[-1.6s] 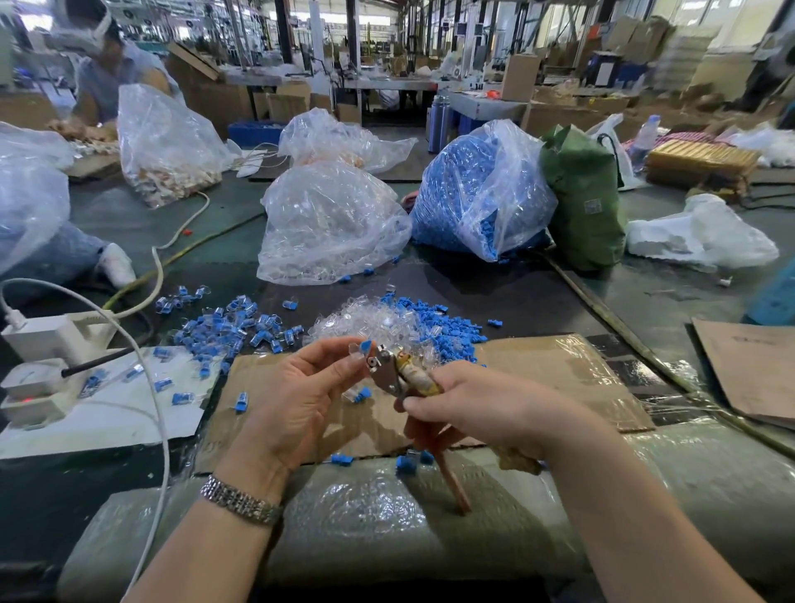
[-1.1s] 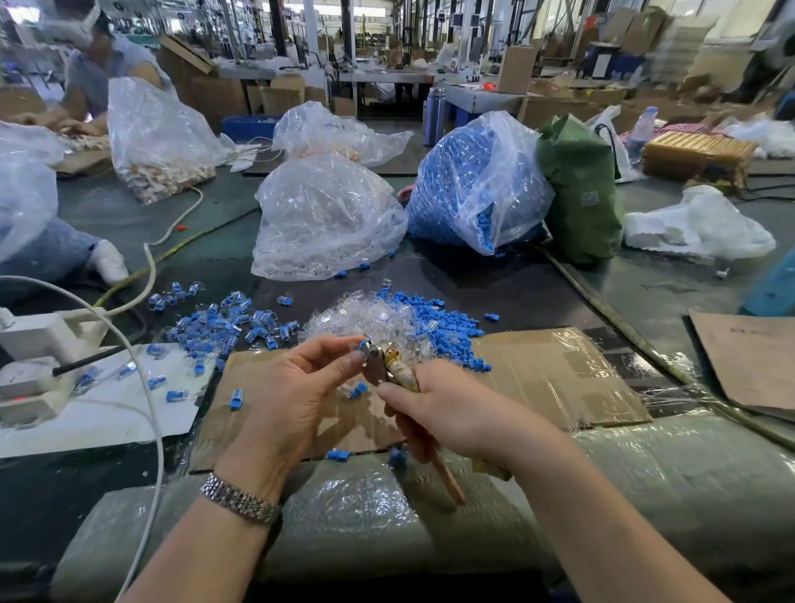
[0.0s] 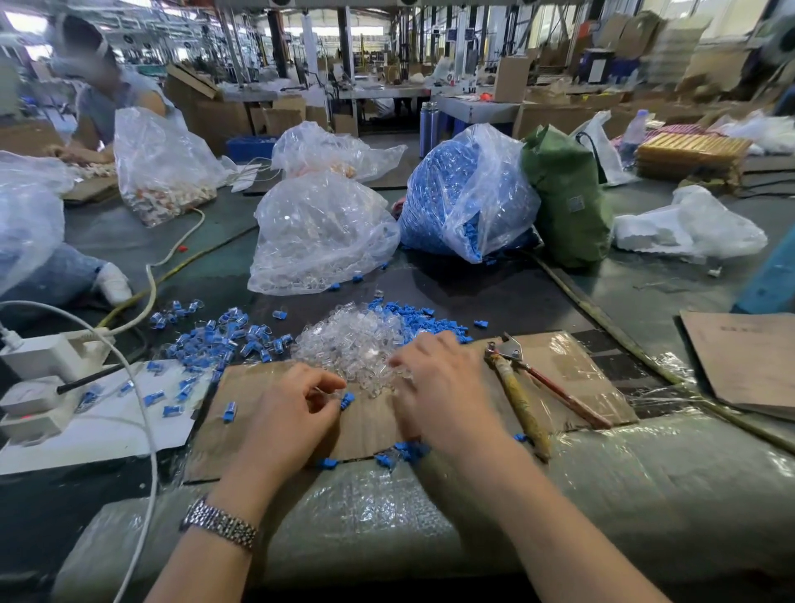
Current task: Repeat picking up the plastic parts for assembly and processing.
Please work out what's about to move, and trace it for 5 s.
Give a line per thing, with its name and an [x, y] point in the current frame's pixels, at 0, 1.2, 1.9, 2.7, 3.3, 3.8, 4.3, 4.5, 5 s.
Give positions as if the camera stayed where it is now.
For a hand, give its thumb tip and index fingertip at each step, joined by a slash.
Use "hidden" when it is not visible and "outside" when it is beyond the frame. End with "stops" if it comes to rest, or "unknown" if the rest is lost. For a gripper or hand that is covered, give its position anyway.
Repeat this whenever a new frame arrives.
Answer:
pliers with yellow and red handles: [517, 388] [517, 388] [517, 388] [517, 388] [511, 354] [409, 376] [376, 387] [375, 389] [486, 346]
small blue plastic part: hidden [384, 356] [360, 369] [360, 371] [355, 363] [340, 351] [349, 357] [348, 360] hidden
left hand: [342, 398]/[348, 386] [349, 376]/[350, 358] [348, 377]/[360, 366] [352, 384]/[360, 369] [349, 376]/[355, 362] [337, 367]/[343, 349] [346, 373]/[351, 357] [345, 371]/[352, 355] [265, 362]/[240, 327]
right hand: [395, 371]/[387, 357] [377, 362]/[389, 360] [373, 363]/[367, 362] [397, 356]/[405, 329] [508, 367]/[525, 377] [413, 400]/[417, 410] [361, 398]/[383, 421] [353, 393]/[384, 424] [478, 353]/[506, 352]

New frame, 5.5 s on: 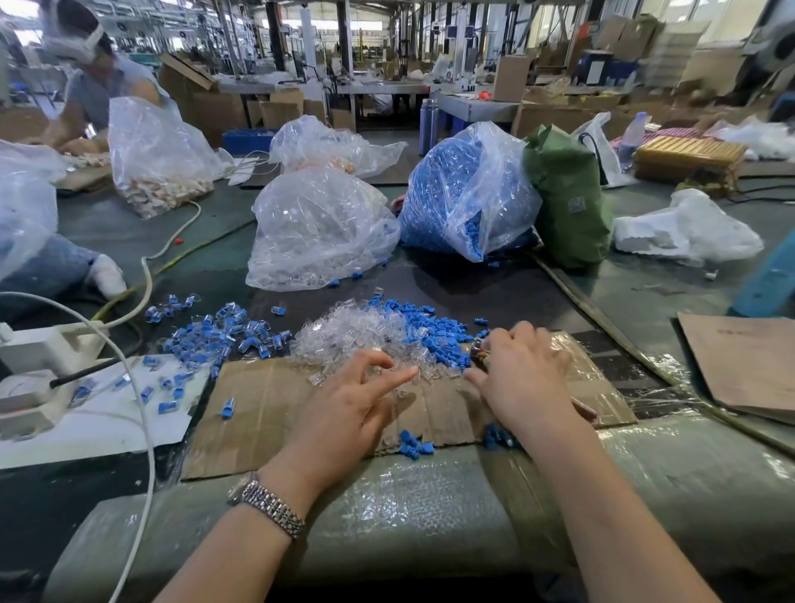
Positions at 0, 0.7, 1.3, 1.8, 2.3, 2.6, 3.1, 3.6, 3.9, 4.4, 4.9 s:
pliers with yellow and red handles: [482, 358] [503, 380] [503, 380] [503, 380] [503, 380] [489, 364] [387, 384] [377, 383] [375, 387] [483, 351] [474, 358]
small blue plastic part: hidden [403, 391] [373, 372] [374, 380] [375, 373] [366, 364] [344, 348] [351, 355] [353, 359] [294, 376] [239, 393]
small clear plastic housing: hidden [374, 382] [368, 377] [371, 384] [366, 374] [375, 365] [350, 354] [356, 357] [357, 361] [297, 374] [242, 386]
left hand: [396, 397]/[417, 368] [364, 387]/[364, 374] [371, 376]/[381, 368] [372, 389]/[381, 375] [368, 386]/[378, 373] [362, 376]/[370, 363] [346, 360]/[349, 344] [350, 369]/[357, 356] [350, 369]/[356, 354] [280, 361]/[259, 327] [394, 390]/[404, 375]
right hand: [458, 368]/[485, 349] [402, 386]/[405, 386] [377, 368]/[376, 369] [383, 379]/[379, 377] [425, 352]/[441, 333] [498, 373]/[517, 380] [387, 401]/[399, 414] [372, 395]/[388, 416] [358, 389]/[385, 425] [481, 359]/[507, 355] [456, 361]/[476, 340]

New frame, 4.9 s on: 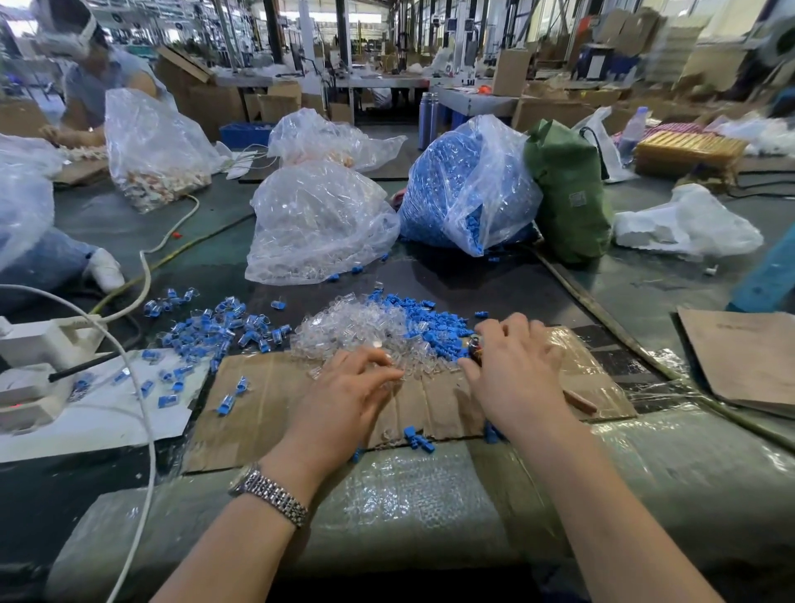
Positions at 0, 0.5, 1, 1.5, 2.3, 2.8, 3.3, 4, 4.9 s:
pliers with yellow and red handles: [477, 351] [504, 376] [504, 376] [504, 376] [504, 376] [483, 335] [380, 372] [380, 375] [514, 376]
small blue plastic part: hidden hidden [385, 352] [373, 369] [374, 365] [361, 348] [350, 343] [356, 351] [253, 356]
small clear plastic housing: hidden [371, 369] [369, 365] [370, 375] [372, 371] [372, 347] [357, 346] [360, 353] hidden
left hand: [395, 383]/[405, 369] [368, 369]/[378, 359] [355, 369]/[374, 356] [368, 377]/[382, 369] [368, 376]/[379, 363] [356, 361]/[367, 349] [346, 358]/[356, 341] [354, 364]/[359, 352] [401, 435]/[393, 421]
right hand: [456, 355]/[477, 334] [401, 436]/[405, 428] [393, 350]/[392, 350] [379, 363]/[380, 364] [418, 341]/[433, 328] [485, 353]/[500, 366] [379, 396]/[388, 408] [363, 385]/[387, 421] [423, 406]/[455, 404]

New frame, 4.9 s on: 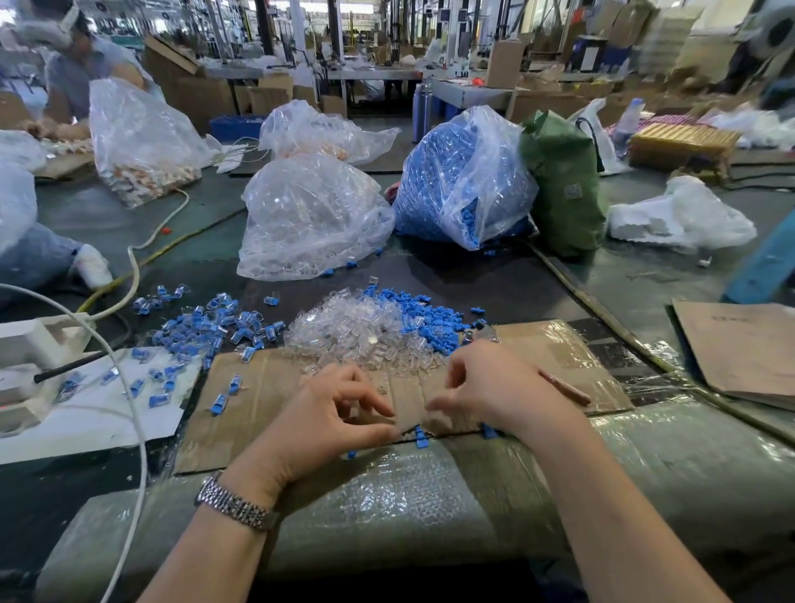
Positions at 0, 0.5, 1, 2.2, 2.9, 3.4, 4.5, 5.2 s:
pliers with yellow and red handles: [556, 385] [556, 385] [556, 385] [490, 328] [389, 372] [382, 372] [503, 380] [503, 380]
small blue plastic part: [421, 436] [401, 397] [379, 354] [350, 343] [345, 344] [349, 350] hidden hidden
small clear plastic housing: hidden [366, 371] [364, 361] [358, 350] [351, 347] [353, 353] hidden hidden
left hand: [399, 432]/[390, 418] [366, 384]/[365, 378] [354, 370]/[374, 365] [345, 358]/[355, 343] [343, 360]/[351, 342] [346, 362]/[354, 347] [325, 369]/[324, 348] [348, 370]/[350, 354]
right hand: [420, 402]/[453, 400] [415, 430]/[427, 424] [388, 352]/[380, 350] [487, 343]/[501, 360] [370, 395]/[378, 410] [347, 372]/[380, 418] [359, 458]/[341, 446] [353, 383]/[355, 388]

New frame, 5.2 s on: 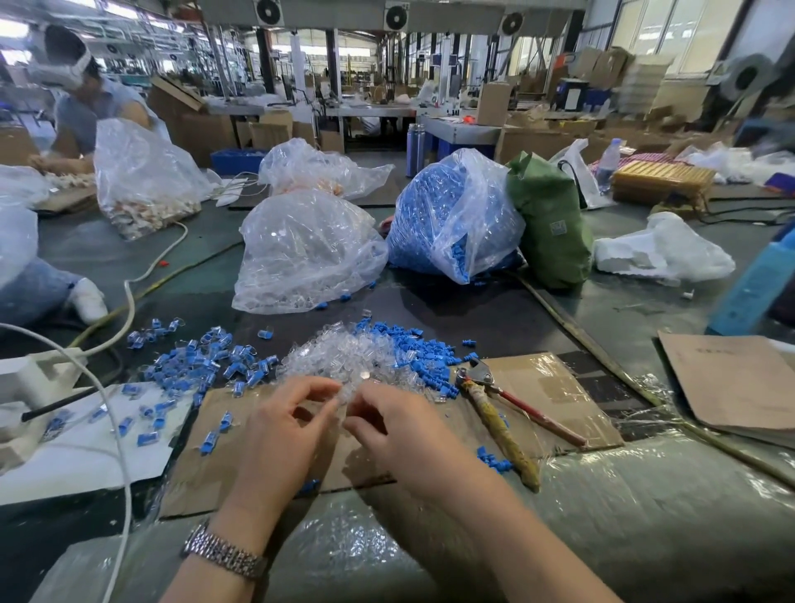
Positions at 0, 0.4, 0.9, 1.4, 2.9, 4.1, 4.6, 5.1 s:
pliers with yellow and red handles: [492, 415] [492, 415] [492, 415] [492, 415] [542, 421] [370, 408] [366, 409] [423, 374]
small blue plastic part: hidden hidden [341, 393] hidden [349, 390] [340, 383] [342, 390] [287, 396]
left hand: [340, 406]/[342, 391] [348, 404]/[341, 393] [333, 401]/[334, 390] [329, 402]/[333, 391] [345, 409]/[352, 396] [339, 398]/[346, 382] [343, 405]/[349, 388] [254, 386]/[233, 364]
right hand: [344, 420]/[346, 426] [348, 387]/[349, 401] [340, 388]/[340, 384] [334, 389]/[336, 386] [452, 394]/[475, 366] [361, 422]/[373, 444] [339, 412]/[370, 445] [414, 383]/[436, 371]

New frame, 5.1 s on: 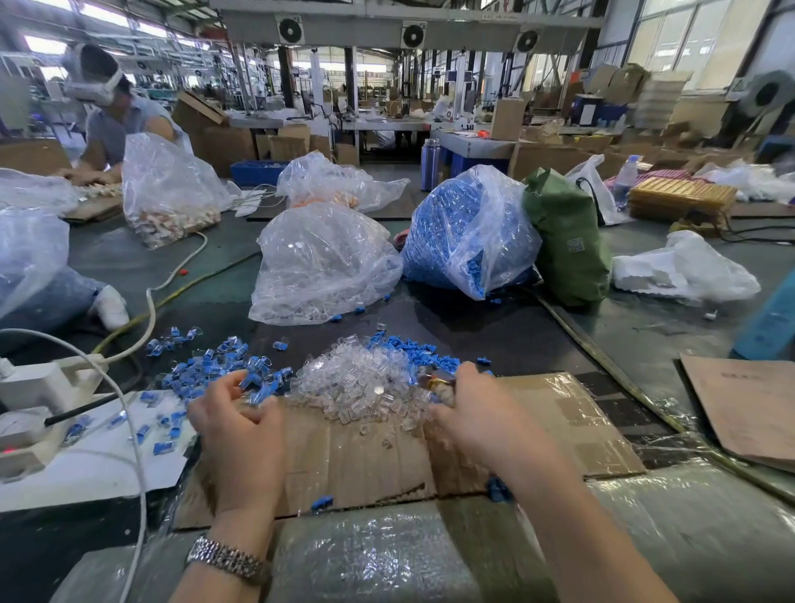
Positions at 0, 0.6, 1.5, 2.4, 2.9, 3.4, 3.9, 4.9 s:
pliers with yellow and red handles: [442, 395] [471, 396] [516, 422] [516, 422] [516, 422] [516, 422] [516, 422] [485, 408]
small blue plastic part: [302, 411] [242, 414] stops
small blue plastic part: hidden hidden hidden hidden [391, 374] [382, 372] [361, 401] [358, 402]
small clear plastic housing: hidden hidden [341, 407] [353, 404] [349, 403] [355, 405] [351, 405] [363, 409]
left hand: [269, 399]/[250, 376] [347, 419]/[348, 398] [350, 417]/[347, 395] [343, 422]/[353, 404] [344, 416]/[359, 400] [347, 415]/[361, 401] stops
right hand: [429, 400]/[451, 390] [464, 404]/[500, 386] [439, 391]/[429, 395] [432, 397]/[431, 397] [391, 384]/[391, 377] [380, 385]/[378, 373] [367, 396]/[366, 397] [482, 429]/[506, 429]

